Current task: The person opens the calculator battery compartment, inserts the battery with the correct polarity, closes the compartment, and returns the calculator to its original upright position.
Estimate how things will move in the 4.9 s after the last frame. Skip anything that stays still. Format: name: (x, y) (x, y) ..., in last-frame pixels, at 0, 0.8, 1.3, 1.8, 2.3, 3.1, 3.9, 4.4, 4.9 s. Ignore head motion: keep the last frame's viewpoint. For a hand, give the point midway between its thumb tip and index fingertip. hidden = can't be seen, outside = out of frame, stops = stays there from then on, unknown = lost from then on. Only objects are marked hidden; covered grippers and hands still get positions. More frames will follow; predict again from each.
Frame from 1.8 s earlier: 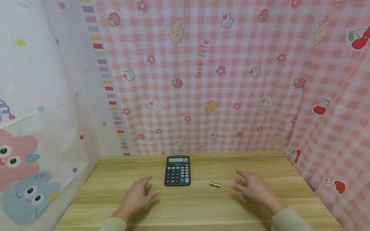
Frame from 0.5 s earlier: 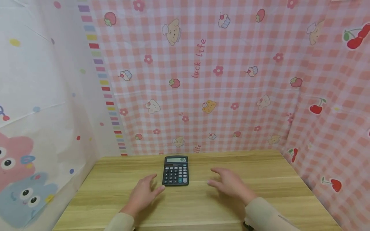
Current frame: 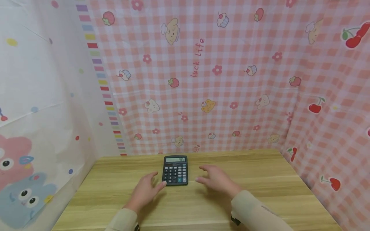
right hand: (196, 170) (186, 171) (182, 172) (183, 171) (186, 167) stops

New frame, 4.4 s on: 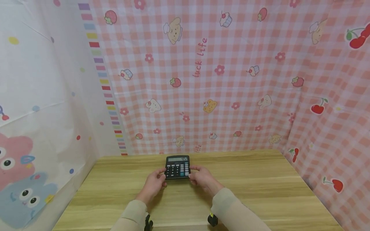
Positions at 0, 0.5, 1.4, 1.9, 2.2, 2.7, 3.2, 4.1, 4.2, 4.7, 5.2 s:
black desktop calculator: (177, 167) (178, 167) (182, 170) (182, 169) (182, 169) (182, 169) (183, 169) (185, 170) (185, 170) (189, 173) (193, 178)
left hand: (165, 169) (165, 169) (168, 172) (168, 172) (168, 172) (168, 171) (169, 172) (170, 173) (171, 174) (175, 176) (178, 181)
right hand: (188, 169) (189, 168) (194, 170) (194, 169) (194, 169) (195, 169) (194, 166) (198, 167) (198, 167) (202, 169) (206, 174)

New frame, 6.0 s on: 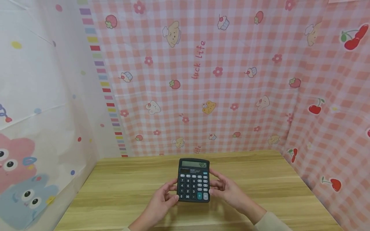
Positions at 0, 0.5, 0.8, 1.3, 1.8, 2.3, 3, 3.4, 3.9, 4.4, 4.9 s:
right hand: (207, 176) (208, 171) (208, 167) stops

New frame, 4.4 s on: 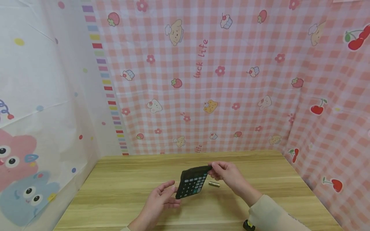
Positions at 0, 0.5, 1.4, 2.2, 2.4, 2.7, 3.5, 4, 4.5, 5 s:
black desktop calculator: (193, 182) (196, 183) (194, 184) (194, 189) (195, 190) (195, 193) (195, 199) stops
black plastic battery cover: hidden (200, 183) (199, 183) (200, 188) (200, 189) (200, 191) (199, 197) stops
left hand: (174, 180) (175, 182) (174, 184) (176, 189) (177, 191) (178, 194) (177, 202) stops
right hand: (208, 163) (209, 164) (208, 165) (208, 171) (208, 172) (209, 177) (207, 182) stops

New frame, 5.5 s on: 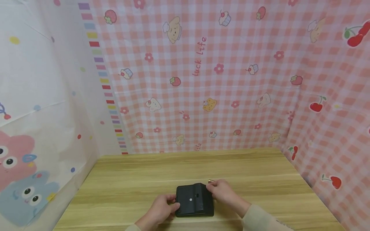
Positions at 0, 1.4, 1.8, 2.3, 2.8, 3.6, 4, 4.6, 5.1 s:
left hand: (177, 197) (183, 201) (184, 198) stops
right hand: (205, 183) (210, 179) (203, 188) (199, 195) (197, 197) (196, 202) (196, 203) (197, 202) (198, 201)

